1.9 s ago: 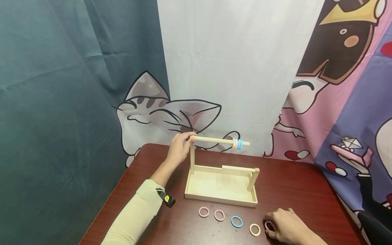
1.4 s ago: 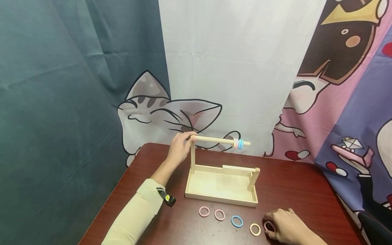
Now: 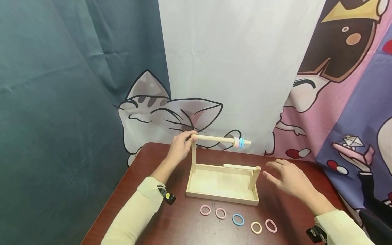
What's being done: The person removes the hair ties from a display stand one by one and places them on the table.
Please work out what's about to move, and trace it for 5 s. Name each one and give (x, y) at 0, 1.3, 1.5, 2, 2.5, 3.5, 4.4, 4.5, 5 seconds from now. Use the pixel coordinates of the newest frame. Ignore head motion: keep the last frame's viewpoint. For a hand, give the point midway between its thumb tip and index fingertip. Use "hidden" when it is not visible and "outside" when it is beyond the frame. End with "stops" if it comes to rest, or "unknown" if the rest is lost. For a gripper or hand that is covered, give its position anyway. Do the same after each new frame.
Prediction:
blue hair tie: (243, 143) (243, 143) (243, 143) (243, 142) (243, 142) (252, 143) (256, 153) (255, 156) (251, 165)
right hand: (266, 171) (249, 146) (246, 145) (243, 145) (244, 144) (252, 145) (257, 157) (256, 159) (252, 169)

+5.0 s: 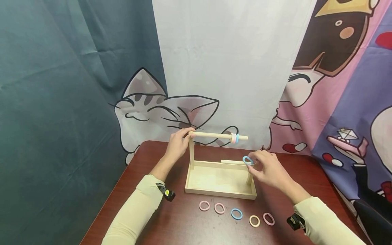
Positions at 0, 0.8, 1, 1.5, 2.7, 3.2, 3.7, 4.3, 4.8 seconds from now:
blue hair tie: (248, 161) (231, 183) (225, 191) (216, 206) (206, 223) stops
right hand: (249, 164) (231, 186) (226, 195) (215, 209) (205, 226) (203, 228) (202, 227) (216, 204) (229, 179)

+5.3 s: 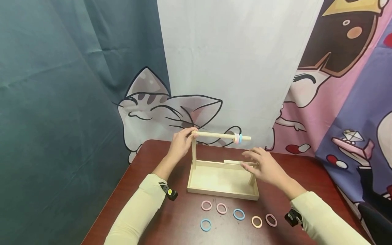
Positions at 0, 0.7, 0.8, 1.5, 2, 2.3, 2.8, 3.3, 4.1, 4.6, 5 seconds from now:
blue hair tie: (241, 139) (241, 139) (241, 139) (241, 139) (241, 139) (243, 138) (249, 139) (254, 140) (255, 147) (252, 154) (246, 159)
right hand: (242, 162) (249, 147) (249, 145) (242, 141) (241, 140) (244, 139) (249, 140) (254, 142) (255, 150) (253, 157) (246, 162)

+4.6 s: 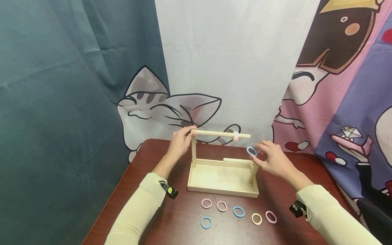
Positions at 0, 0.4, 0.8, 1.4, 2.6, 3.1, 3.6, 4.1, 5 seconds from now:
blue hair tie: (252, 152) (246, 157) (242, 164) (235, 176) (225, 204) (222, 218) (219, 225) stops
right hand: (252, 155) (246, 160) (242, 166) (235, 179) (225, 207) (221, 221) (218, 228) (215, 229) (218, 220)

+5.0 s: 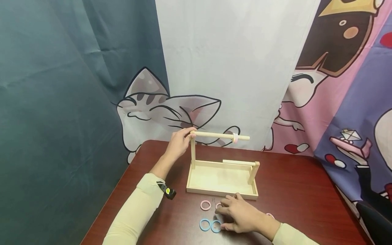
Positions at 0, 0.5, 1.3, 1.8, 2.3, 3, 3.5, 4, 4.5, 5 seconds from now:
right hand: (217, 222) (223, 208) (231, 185) (237, 174) (242, 165) (248, 155) (250, 148) (243, 144) (236, 140) (237, 139)

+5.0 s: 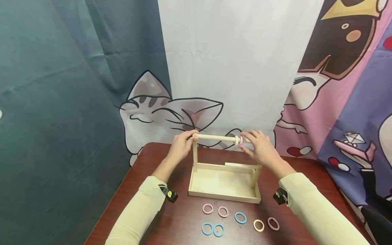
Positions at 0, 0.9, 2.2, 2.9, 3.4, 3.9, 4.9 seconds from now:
pink hair tie: (241, 141) (250, 142) (257, 147) (258, 157) (255, 167) (249, 178) (239, 207)
right hand: (239, 141) (249, 142) (257, 147) (257, 157) (253, 169) (247, 180) (237, 211)

